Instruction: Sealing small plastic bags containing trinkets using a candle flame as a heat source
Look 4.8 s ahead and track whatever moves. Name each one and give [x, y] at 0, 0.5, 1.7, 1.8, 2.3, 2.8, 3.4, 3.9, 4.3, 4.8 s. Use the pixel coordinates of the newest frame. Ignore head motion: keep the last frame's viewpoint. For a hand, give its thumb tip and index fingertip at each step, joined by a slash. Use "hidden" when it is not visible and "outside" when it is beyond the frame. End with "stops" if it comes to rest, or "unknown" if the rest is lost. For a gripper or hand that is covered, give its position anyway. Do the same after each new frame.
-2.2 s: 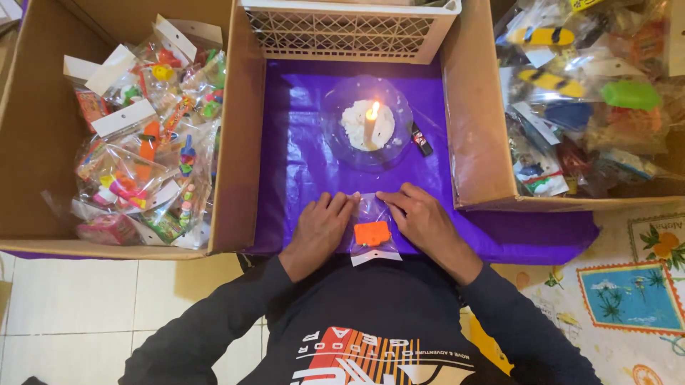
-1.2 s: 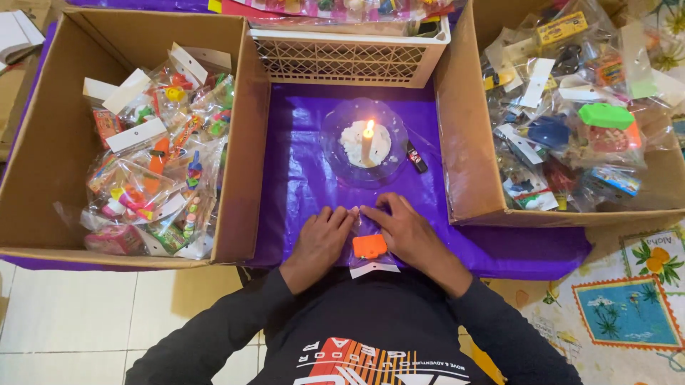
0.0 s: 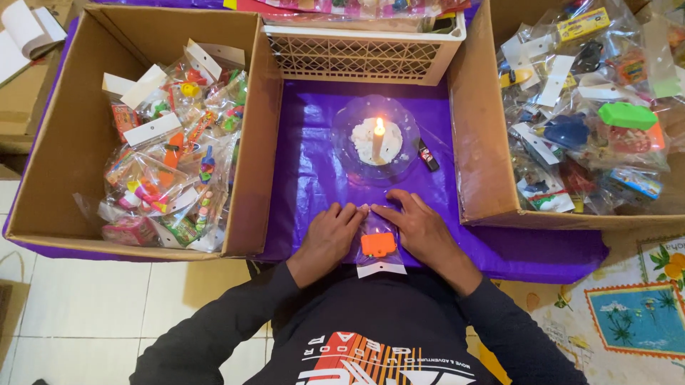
right hand: [398, 217]/[376, 211] [410, 214]/[382, 213] [381, 210]/[379, 207] [381, 210]/[376, 205] [381, 211]/[378, 208] [386, 218]/[378, 215] [387, 225]/[379, 221] [387, 227]/[381, 223] [388, 228]/[371, 216] [409, 223]/[386, 221]

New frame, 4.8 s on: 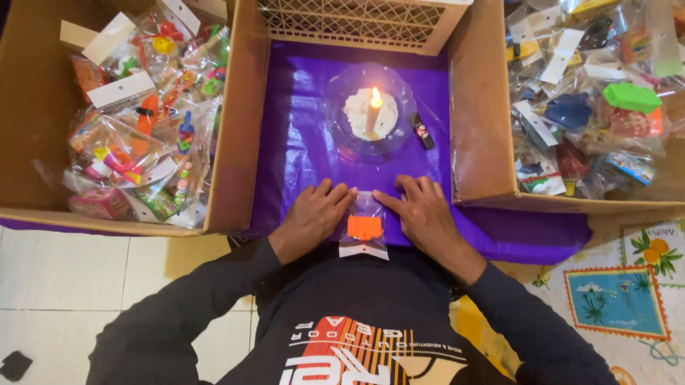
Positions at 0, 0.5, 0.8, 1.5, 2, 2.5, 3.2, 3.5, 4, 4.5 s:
clear bag with orange toy camera: [364, 226] [366, 225] [369, 227] [368, 227] [384, 225] stops
left hand: [343, 206]/[351, 200] [348, 199]/[350, 199] [354, 193]/[352, 193] [358, 198]/[354, 193] [370, 199]/[370, 197] [371, 199]/[369, 202] [366, 202]/[374, 201] stops
right hand: [402, 200]/[378, 198] [376, 195]/[380, 196] [376, 194]/[383, 195] [382, 198]/[381, 195] [401, 201]/[400, 200] [404, 208]/[402, 209] [403, 212]/[390, 202] [408, 207]/[388, 202] [425, 208]/[401, 204] [402, 206]/[404, 205]

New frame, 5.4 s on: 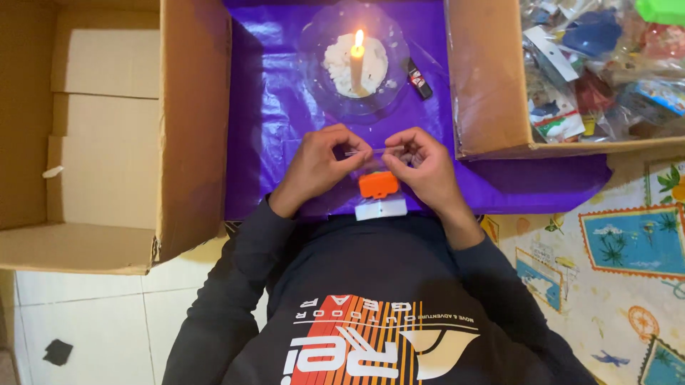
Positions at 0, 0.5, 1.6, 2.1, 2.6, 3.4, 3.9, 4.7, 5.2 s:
clear bag with orange toy camera: [378, 184] [361, 153] [339, 128] [336, 128] [331, 119] [323, 108] [334, 105] [369, 96] [385, 100]
left hand: [367, 157]/[367, 153] [342, 124]/[341, 112] [315, 88]/[315, 89] [311, 81]/[312, 86] [303, 77]/[305, 88] [284, 62]/[288, 84] [295, 60]/[300, 76] [337, 47]/[336, 65] [368, 50]/[359, 61]
right hand: [385, 156]/[388, 141] [374, 119]/[377, 118] [365, 91]/[369, 91] [364, 89]/[366, 90] [357, 75]/[368, 88] [342, 59]/[368, 82] [355, 56]/[378, 79] [399, 50]/[411, 72] [419, 60]/[433, 83]

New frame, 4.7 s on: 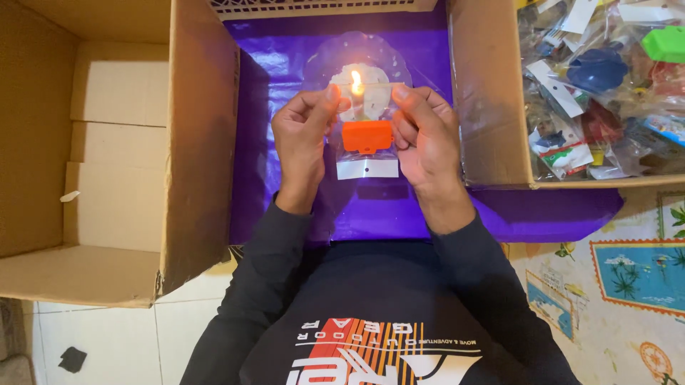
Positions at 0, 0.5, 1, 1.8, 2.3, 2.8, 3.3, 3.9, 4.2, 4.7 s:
clear bag with orange toy camera: [367, 134] [383, 138] [365, 135] [339, 133] [374, 135] [362, 131] [333, 144] [342, 158] [340, 151] [344, 143]
left hand: [335, 88]/[335, 104] [366, 92]/[357, 101] [343, 87]/[338, 97] [307, 87]/[308, 99] [355, 88]/[349, 100] [341, 85]/[337, 94] [324, 119]/[317, 115] [342, 131]/[335, 129] [329, 122]/[324, 121] [326, 99]/[321, 102]
right hand: [397, 91]/[409, 110] [417, 100]/[431, 122] [400, 96]/[413, 117] [367, 93]/[384, 114] [409, 102]/[425, 124] [398, 98]/[413, 119] [381, 134]/[376, 118] [358, 134]/[361, 128] [369, 133]/[374, 117] [380, 111]/[380, 117]

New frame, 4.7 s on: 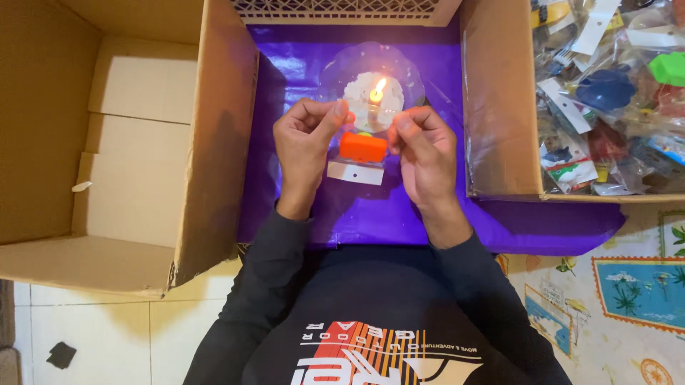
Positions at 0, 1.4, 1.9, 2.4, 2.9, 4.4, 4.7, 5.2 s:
clear bag with orange toy camera: [363, 147] [391, 144] [374, 135] [356, 133] [381, 154] [383, 181] [373, 182] [366, 162]
left hand: [349, 103]/[343, 106] [386, 97]/[376, 100] [360, 85]/[353, 90] [335, 106]/[329, 96] [367, 148]/[362, 137] [361, 147]/[359, 133] [359, 138]/[361, 132] [342, 126]/[341, 108]
right hand: [400, 117]/[399, 124] [431, 119]/[431, 127] [412, 107]/[412, 117] [388, 116]/[395, 121] [403, 161]/[409, 133] [402, 143]/[400, 154] [400, 150]/[391, 141] [395, 132]/[398, 128]

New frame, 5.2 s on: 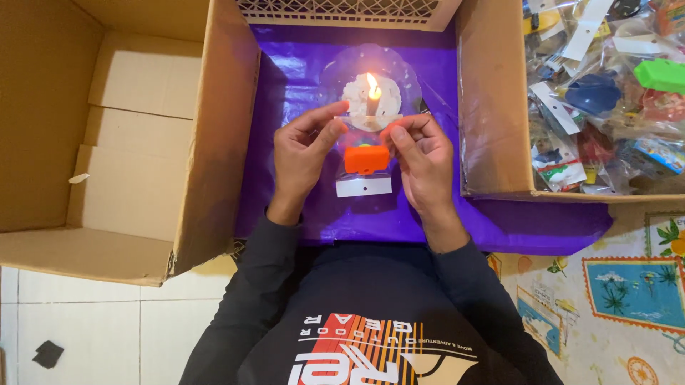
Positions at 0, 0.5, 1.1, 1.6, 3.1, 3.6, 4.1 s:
clear bag with orange toy camera: [366, 158] [367, 157] [383, 182] [372, 171] [370, 154] [371, 156] [377, 151]
left hand: [344, 121]/[343, 105] [345, 122]/[344, 114] [361, 150]/[363, 148] [346, 141]/[348, 119] [344, 121]/[343, 124] [350, 113]/[348, 109] [347, 109]/[349, 110]
right hand: [395, 129]/[397, 126] [398, 129]/[400, 128] [399, 139]/[375, 148] [392, 135]/[389, 143] [402, 121]/[397, 122] [398, 116]/[395, 126] [409, 110]/[404, 124]

